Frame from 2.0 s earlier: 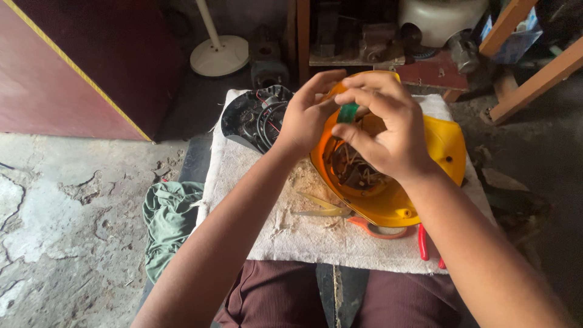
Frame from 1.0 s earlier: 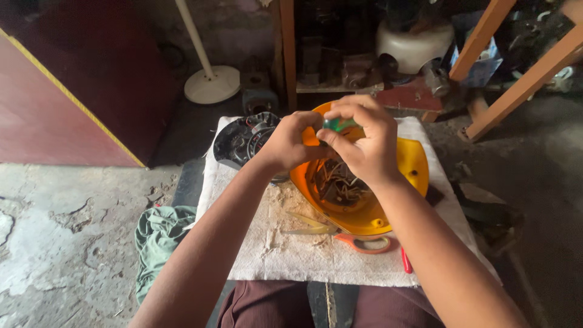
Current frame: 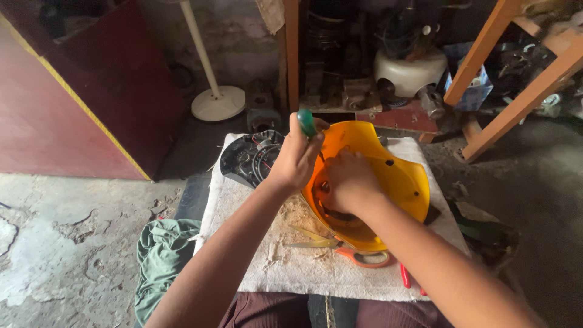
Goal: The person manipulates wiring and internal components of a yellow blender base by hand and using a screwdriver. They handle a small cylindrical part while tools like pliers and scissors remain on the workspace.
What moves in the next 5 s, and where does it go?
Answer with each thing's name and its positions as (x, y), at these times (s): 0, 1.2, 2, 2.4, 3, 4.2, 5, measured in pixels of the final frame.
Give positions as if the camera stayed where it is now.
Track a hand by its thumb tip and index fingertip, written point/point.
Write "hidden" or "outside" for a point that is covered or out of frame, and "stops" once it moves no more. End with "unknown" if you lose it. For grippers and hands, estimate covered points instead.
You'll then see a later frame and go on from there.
yellow blender base: (366, 185) (368, 180) (367, 181) (366, 181) (363, 182) (364, 181) (351, 176)
green-handled screwdriver: (312, 135) (304, 131) (302, 130) (304, 128) (304, 126) (309, 126) (293, 122)
left hand: (317, 132)/(315, 124) (313, 128)/(309, 125) (313, 127)/(308, 124) (315, 129)/(311, 125) (316, 128)/(309, 126) (319, 124)/(310, 126) (303, 121)/(299, 119)
right hand: (321, 197)/(325, 182) (318, 182)/(320, 177) (321, 190)/(321, 184) (320, 186)/(322, 183) (322, 189)/(323, 184) (324, 187)/(325, 183) (400, 135)/(399, 130)

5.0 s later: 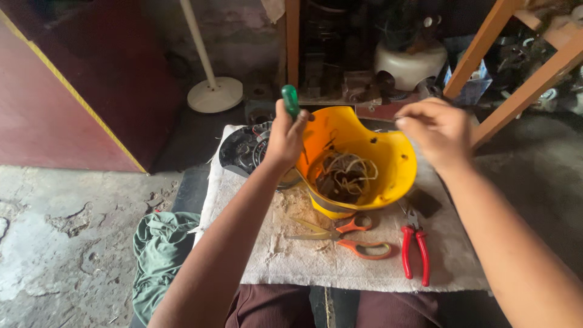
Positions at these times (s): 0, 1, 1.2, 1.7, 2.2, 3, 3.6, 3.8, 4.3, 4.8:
yellow blender base: (353, 164) (349, 160) (348, 159) (343, 169) (337, 156) stops
green-handled screwdriver: (293, 111) (300, 114) (299, 113) (318, 121) (343, 100) (343, 103) (342, 108) (341, 111) stops
coiled black power cord: (262, 153) (262, 153) (262, 153) (262, 153) (274, 157) (251, 112) (279, 190) (276, 195) (277, 204) (204, 186)
left hand: (304, 109)/(299, 108) (312, 119)/(297, 112) (311, 119)/(297, 112) (318, 136)/(317, 117) (275, 149)/(249, 124) (223, 103)/(227, 107) (263, 170)/(259, 173) (255, 183)/(266, 154) (267, 178)/(269, 169) (186, 169)/(189, 153)
right hand: (402, 124)/(401, 119) (273, 166)/(275, 181) (266, 188)/(267, 191) (306, 128)/(307, 100) (345, 83)/(349, 76) (339, 86)/(350, 79) (336, 88)/(345, 82) (335, 91)/(344, 82) (335, 93)/(343, 83) (336, 95)/(343, 86)

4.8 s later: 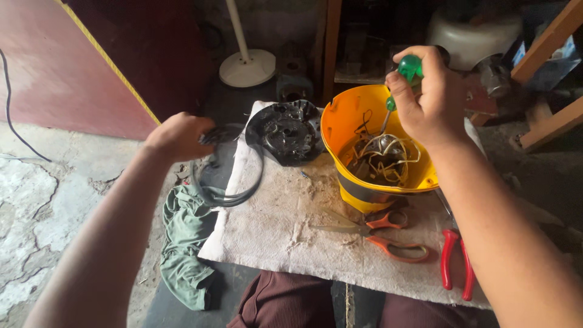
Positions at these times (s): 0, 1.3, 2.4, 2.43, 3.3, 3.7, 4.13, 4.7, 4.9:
green-handled screwdriver: (395, 97) (393, 97) (390, 99) (390, 99) (387, 99) (384, 98) (393, 72) (369, 171) (412, 136)
black round vented cover: (285, 133) (287, 148) (285, 133) stops
left hand: (208, 150)/(212, 133) (271, 181)/(275, 173) (290, 181)/(294, 176) (291, 180)/(294, 176) (297, 179)/(296, 168) (299, 175)/(299, 150) (305, 175)/(309, 152) (307, 180)/(313, 159) (320, 189)/(318, 162)
right hand: (389, 73)/(400, 61) (383, 74)/(397, 62) (382, 77)/(396, 67) (382, 77)/(396, 67) (379, 80)/(391, 69) (379, 78)/(390, 67) (397, 58)/(406, 38) (368, 186)/(375, 173) (396, 156)/(408, 135)

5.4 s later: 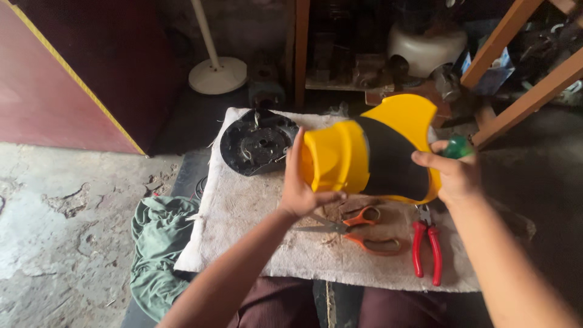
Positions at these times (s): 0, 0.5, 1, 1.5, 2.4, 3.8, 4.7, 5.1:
yellow blender base: (372, 155) (358, 139) (357, 141) (354, 135) (354, 135) (384, 130) (355, 133) (355, 136)
green-handled screwdriver: (455, 149) (421, 150) (443, 138) hidden hidden (386, 203) stops
gray cylindrical wired switch: hidden hidden hidden hidden hidden (425, 117) (328, 125) (326, 129)
small dark gray knob: hidden hidden hidden (304, 167) (308, 181) (308, 191) stops
left hand: (348, 198)/(301, 127) (372, 136)/(366, 79) (376, 137)/(368, 95) (299, 171)/(301, 157) (309, 191)/(314, 167) (321, 163)/(366, 176) (313, 132)/(316, 108) (316, 137)/(312, 111)
right hand: (418, 155)/(428, 150) (406, 145)/(397, 146) (431, 140)/(433, 138) (391, 171)/(403, 148) (394, 174)/(396, 156) (358, 146)/(361, 129) (390, 113)/(385, 102) (390, 146)/(375, 131)

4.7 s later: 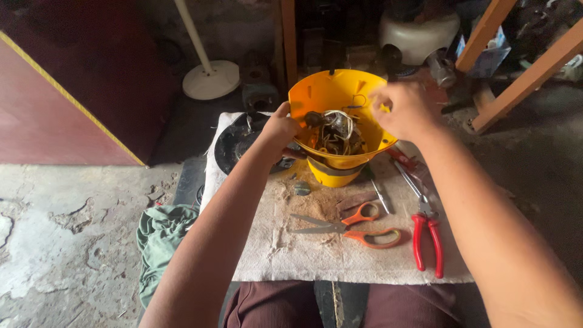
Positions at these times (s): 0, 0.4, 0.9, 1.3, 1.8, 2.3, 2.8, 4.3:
yellow blender base: (342, 126) (342, 128) (344, 134) (345, 131) (349, 124) stops
gray cylindrical wired switch: (313, 119) (312, 124) (314, 129) (341, 114) (380, 92) (394, 123) (417, 117) (418, 138)
left hand: (299, 128)/(301, 104) (302, 132)/(297, 107) (307, 140)/(298, 114) (303, 140)/(293, 111) (307, 131)/(294, 109) stops
right hand: (373, 103)/(367, 93) (377, 136)/(361, 122) (380, 142)/(365, 131) (314, 128)/(317, 109) (381, 90)/(379, 76) (410, 119)/(405, 103) (432, 113)/(432, 100) (417, 108)/(418, 113)

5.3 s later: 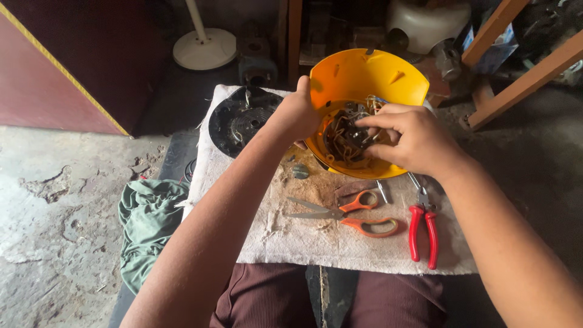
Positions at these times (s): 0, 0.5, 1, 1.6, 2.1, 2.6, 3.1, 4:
yellow blender base: (364, 113) (370, 113) (377, 112) (374, 114) (370, 110) (366, 108) (369, 107) (354, 108)
gray cylindrical wired switch: (373, 133) (385, 130) (396, 88) (374, 116) (371, 145) (361, 147) (360, 152) hidden
left hand: (320, 115)/(309, 81) (318, 116)/(310, 90) (354, 107)/(355, 90) (375, 118)/(368, 112) (367, 88)/(348, 101) (363, 80)/(346, 96) (363, 86)/(347, 97) (348, 82)/(334, 83)
right hand: (370, 155)/(359, 125) (378, 139)/(368, 119) (403, 99)/(401, 87) (378, 130)/(377, 115) (371, 155)/(363, 138) (370, 149)/(362, 135) (370, 154)/(363, 140) (382, 142)/(367, 114)

